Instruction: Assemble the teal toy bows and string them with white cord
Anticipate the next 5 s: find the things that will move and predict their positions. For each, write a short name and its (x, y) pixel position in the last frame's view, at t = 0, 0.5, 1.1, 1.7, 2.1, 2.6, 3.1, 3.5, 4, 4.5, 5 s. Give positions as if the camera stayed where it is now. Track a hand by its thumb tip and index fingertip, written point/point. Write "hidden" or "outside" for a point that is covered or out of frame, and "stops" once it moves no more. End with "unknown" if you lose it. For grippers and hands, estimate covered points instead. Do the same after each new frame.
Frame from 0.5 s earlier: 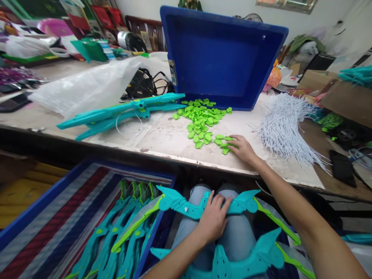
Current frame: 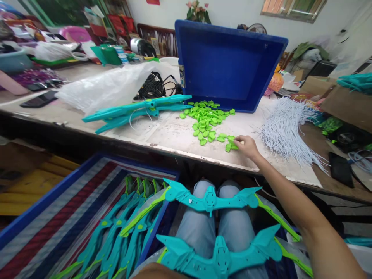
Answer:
teal toy bow with green tips: (210, 200) (210, 200) (222, 203) (222, 203) (223, 203) (221, 203) (227, 202) (227, 201) (228, 202) (228, 202) (228, 199)
small green plastic cap: (232, 139) (248, 159) (223, 205) (223, 203) (223, 204) (222, 201) hidden hidden hidden hidden hidden
small green plastic cap: hidden hidden hidden hidden (228, 148) (230, 148) (245, 161) (245, 160) (228, 203) stops
right hand: (233, 142)/(232, 143) (252, 158)/(250, 158) (224, 210)/(221, 203) (222, 205)/(221, 187) (222, 185)/(220, 177) (231, 148)/(228, 151) (247, 163)/(240, 158) (245, 162)/(243, 159) (229, 210)/(225, 203) (228, 208)/(226, 204) (227, 204)/(231, 191)

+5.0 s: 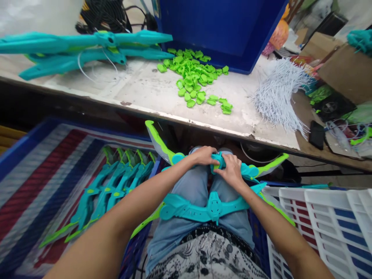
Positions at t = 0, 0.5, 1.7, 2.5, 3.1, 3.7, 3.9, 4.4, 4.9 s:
teal toy bow with green tips: (214, 208) (214, 208) (214, 208) (220, 201) (220, 201) (218, 200) (218, 202) (215, 199) (216, 197)
small green plastic cap: hidden hidden (239, 108) (245, 127) (219, 200) (218, 204) (218, 206) hidden hidden
small green plastic cap: hidden hidden hidden (236, 110) (236, 110) (236, 110) (236, 110) (237, 108) (244, 120)
left hand: (219, 164)/(218, 154) (208, 172)/(218, 164) (208, 224)/(217, 191) (224, 191)/(216, 195) (223, 189)/(216, 195) (221, 201)/(215, 194) (219, 207)/(218, 195) (213, 210)/(218, 192) (217, 196)/(213, 182)
right hand: (215, 167)/(220, 155) (232, 139)/(226, 137) (239, 108)/(238, 111) (249, 131)/(245, 129) (220, 209)/(215, 202) (215, 205)/(218, 187) (217, 212)/(219, 194) (237, 112)/(235, 106) (244, 122)/(241, 118)

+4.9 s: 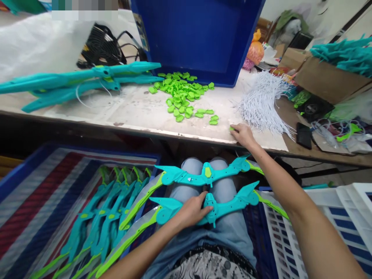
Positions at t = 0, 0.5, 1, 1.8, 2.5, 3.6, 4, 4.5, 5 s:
teal toy bow with green tips: (210, 208) (210, 209) (210, 208) (209, 210) (206, 211) (201, 211) (201, 211) (201, 211) (197, 210)
small green plastic cap: (231, 129) (233, 125) (233, 131) (209, 209) (207, 212) (201, 211) (201, 211) (201, 211) (197, 209)
white cord: hidden hidden hidden hidden hidden hidden (260, 163) (264, 174) (272, 170)
left hand: (211, 207)/(207, 192) (211, 205)/(211, 197) (211, 203)/(212, 199) (213, 201)/(210, 205) (209, 206)/(208, 199) (203, 184)/(204, 170) (201, 184)/(204, 170) (257, 234)/(257, 232) (273, 223)/(275, 226)
right hand: (231, 130)/(228, 127) (235, 128)/(232, 127) (234, 132)/(231, 129) (211, 215)/(207, 208) (205, 218)/(203, 196) (244, 118)/(247, 118) (259, 150)/(261, 151) (300, 237)/(294, 234) (290, 225)/(287, 227)

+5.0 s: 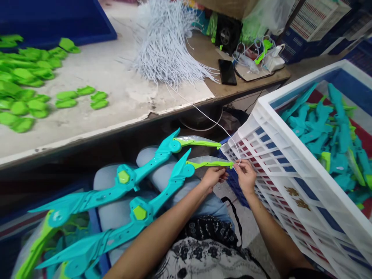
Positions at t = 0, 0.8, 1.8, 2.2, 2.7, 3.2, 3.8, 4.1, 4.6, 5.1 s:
teal toy bow with green tips: (124, 179) (124, 179) (124, 179) (124, 179) (124, 179) (124, 179) (126, 177) (125, 177) (125, 178) (145, 166)
teal toy bow with green tips: (140, 213) (141, 214) (139, 217) (135, 220) (146, 228) stops
small green plastic cap: (139, 212) (140, 212) (139, 217) (134, 220) (144, 228) stops
white cord: (216, 124) (213, 125) (180, 222) (192, 216) (208, 209) stops
white cord: hidden hidden hidden hidden hidden (216, 117) (210, 120) (212, 130) (129, 206) (81, 250)
right hand: (236, 164)/(235, 167) (230, 167)/(230, 164) (234, 177)/(236, 160) (217, 132)/(213, 131) (197, 93)/(195, 93) (225, 145)/(226, 145) (220, 147)/(219, 147) (218, 151)/(219, 141) (212, 149)/(212, 137) (102, 200)/(76, 196)

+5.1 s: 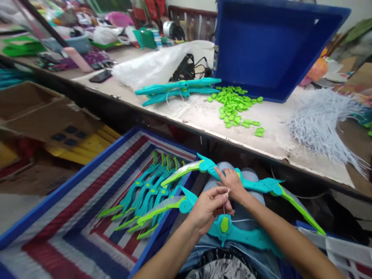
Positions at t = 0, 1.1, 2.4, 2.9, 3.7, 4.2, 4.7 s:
teal toy bow with green tips: (237, 178) (237, 178) (239, 184) (240, 188) stops
white cord: (256, 219) (225, 185) (227, 199) (217, 225) (186, 194) (227, 236) (228, 235)
left hand: (230, 195)/(228, 195) (185, 149)/(184, 151) (200, 163)/(205, 166) (187, 162)/(186, 161) (182, 189)/(184, 187) (190, 180)/(190, 183) (193, 187)/(193, 186)
right hand: (218, 180)/(214, 167) (227, 177)/(221, 170) (208, 139)/(208, 143) (198, 168)/(197, 171) (187, 197)/(183, 200) (191, 182)/(183, 179) (192, 182)/(189, 187)

